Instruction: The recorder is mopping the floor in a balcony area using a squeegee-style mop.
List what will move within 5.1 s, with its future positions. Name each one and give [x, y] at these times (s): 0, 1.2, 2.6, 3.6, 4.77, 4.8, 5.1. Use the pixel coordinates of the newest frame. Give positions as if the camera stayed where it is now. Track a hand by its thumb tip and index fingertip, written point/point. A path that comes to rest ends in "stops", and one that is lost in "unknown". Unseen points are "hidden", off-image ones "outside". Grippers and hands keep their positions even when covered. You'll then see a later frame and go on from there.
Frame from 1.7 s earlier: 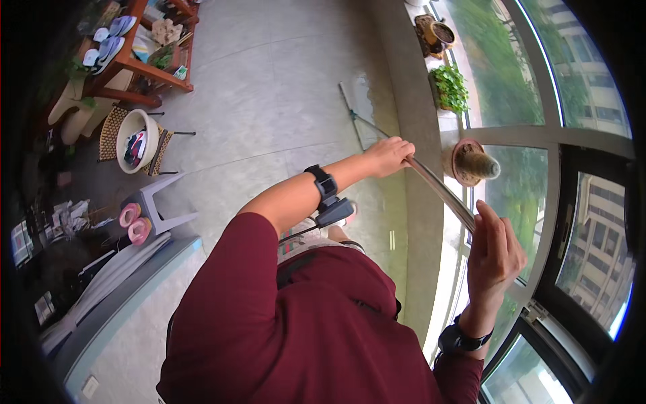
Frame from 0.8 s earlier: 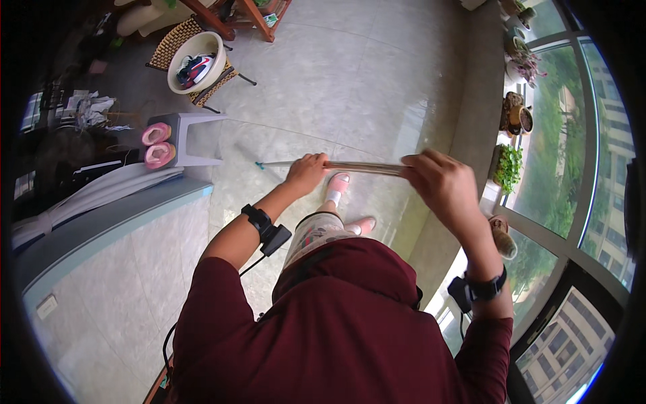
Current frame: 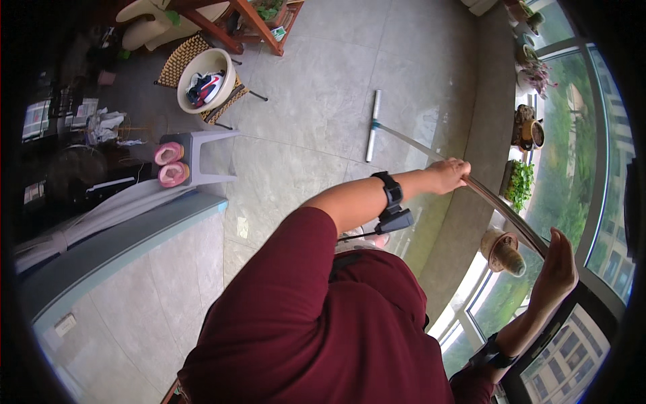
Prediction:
long-handled floor squeegee: [426, 150] [514, 186] [420, 57] [467, 50] [479, 26] [474, 23] [439, 10]
left hand: [464, 185]/[462, 176] [494, 184]/[494, 176] [402, 76]/[401, 70] [480, 97]/[481, 88] [462, 46]/[462, 42] [456, 42]/[456, 38] [422, 26]/[424, 24]
right hand: [556, 236]/[557, 230] [564, 240]/[564, 244] [504, 67]/[507, 68] [557, 102]/[560, 104] [542, 37]/[546, 41] [538, 34]/[541, 37] [501, 21]/[503, 23]

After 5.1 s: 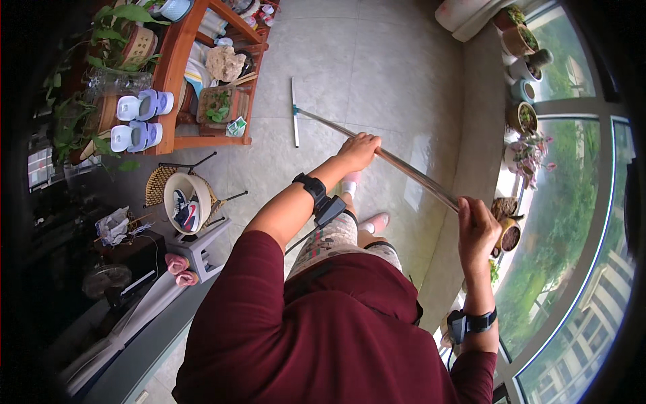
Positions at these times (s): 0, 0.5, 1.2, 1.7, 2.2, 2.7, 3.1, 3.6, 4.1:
long-handled floor squeegee: [384, 154] [349, 124] [346, 127] [342, 126] [330, 121] [392, 114] [382, 126] [330, 123] [330, 119]
left hand: [372, 153]/[376, 148] [380, 146]/[383, 141] [373, 147]/[372, 144] [364, 139]/[363, 137] [346, 133]/[346, 131] [424, 146]/[424, 143] [411, 147]/[411, 145] [348, 132]/[348, 131] [346, 131]/[346, 130]
right hand: [463, 201]/[466, 204] [481, 165]/[482, 166] [437, 180]/[442, 173] [421, 167]/[422, 160] [399, 154]/[401, 149] [470, 197]/[473, 189] [467, 192]/[467, 183] [402, 150]/[402, 145] [394, 156]/[396, 153]

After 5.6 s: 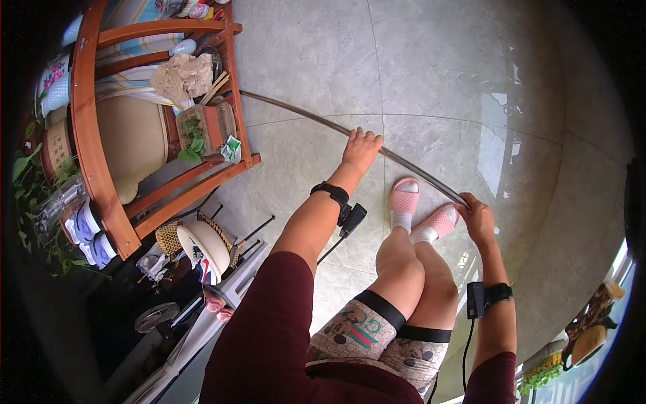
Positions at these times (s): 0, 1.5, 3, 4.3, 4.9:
long-handled floor squeegee: [341, 129] [533, 400] hidden hidden hidden
left hand: [375, 147]/[375, 141] [550, 339]/[577, 324] [584, 328]/[594, 324] unknown

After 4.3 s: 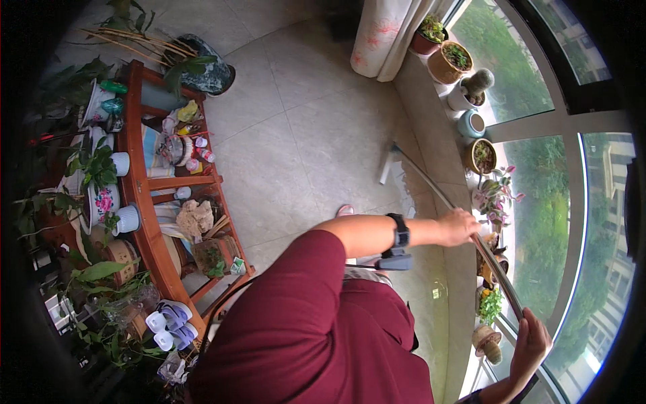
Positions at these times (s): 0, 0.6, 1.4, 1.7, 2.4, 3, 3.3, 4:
long-handled floor squeegee: [444, 200] [423, 204] [330, 249] [360, 243] [329, 196] [301, 129] [325, 109] [278, 61]
left hand: [471, 242]/[471, 232] [416, 201]/[417, 196] [324, 236]/[322, 231] [389, 239]/[386, 234] [334, 192]/[332, 187] [319, 135]/[321, 127] [379, 140]/[384, 127] [278, 69]/[282, 66]
right hand: [526, 322]/[528, 311] [470, 277]/[474, 267] [381, 288]/[382, 278] [445, 319]/[448, 310] [392, 252]/[394, 241] [343, 149]/[343, 135] [424, 156]/[421, 144] [293, 76]/[296, 66]

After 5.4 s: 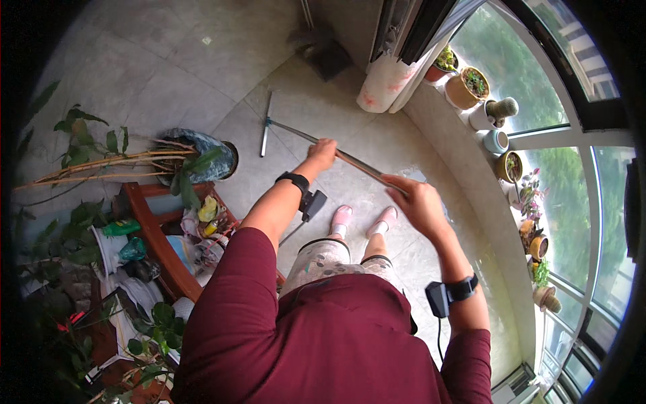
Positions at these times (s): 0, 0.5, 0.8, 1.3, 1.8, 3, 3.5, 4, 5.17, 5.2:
long-handled floor squeegee: [341, 155] [434, 186] [411, 180] [314, 152] [322, 151] [362, 162] [346, 147] [319, 143] [393, 158] [379, 149]
left hand: [332, 157]/[333, 150] [457, 216]/[458, 206] [435, 208]/[436, 201] [308, 154]/[307, 150] [317, 155]/[317, 151] [393, 187]/[391, 180] [337, 150]/[338, 146] [310, 146]/[309, 141] [375, 158]/[379, 150] [362, 149]/[365, 141]
right hand: [390, 192]/[389, 179] [526, 268]/[524, 265] [512, 262]/[510, 259] [366, 176]/[366, 169] [369, 171]/[369, 168] [479, 212]/[473, 215] [410, 183]/[407, 175] [367, 165]/[366, 157] [448, 206]/[448, 200] [430, 196]/[432, 188]

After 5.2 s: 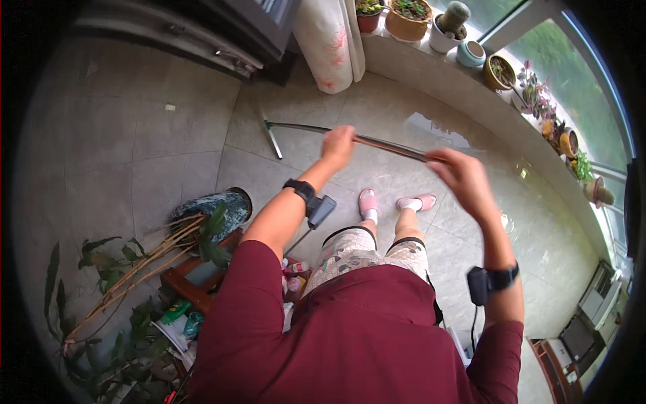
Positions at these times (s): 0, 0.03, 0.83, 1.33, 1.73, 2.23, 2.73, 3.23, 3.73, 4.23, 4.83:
long-handled floor squeegee: [359, 139] [342, 138] [422, 156] [398, 142] [457, 161] [500, 209] [410, 211] [494, 251] [518, 277] [522, 283] [524, 272]
left hand: [350, 143]/[349, 133] [334, 141]/[332, 132] [450, 179]/[453, 168] [379, 136]/[384, 132] [468, 184]/[471, 183] [502, 241]/[508, 237] [387, 199]/[395, 191] [494, 262]/[500, 259] [501, 260]/[505, 260] [505, 269]/[508, 271] [508, 253]/[509, 256]
right hand: [435, 167]/[434, 159] [411, 166]/[410, 155] [548, 220]/[542, 221] [456, 193]/[456, 182] [545, 254]/[540, 249] [553, 329]/[550, 324] [467, 259]/[466, 250] [546, 327]/[543, 323] [532, 340]/[532, 335] [531, 343]/[530, 339] [525, 333]/[524, 329]

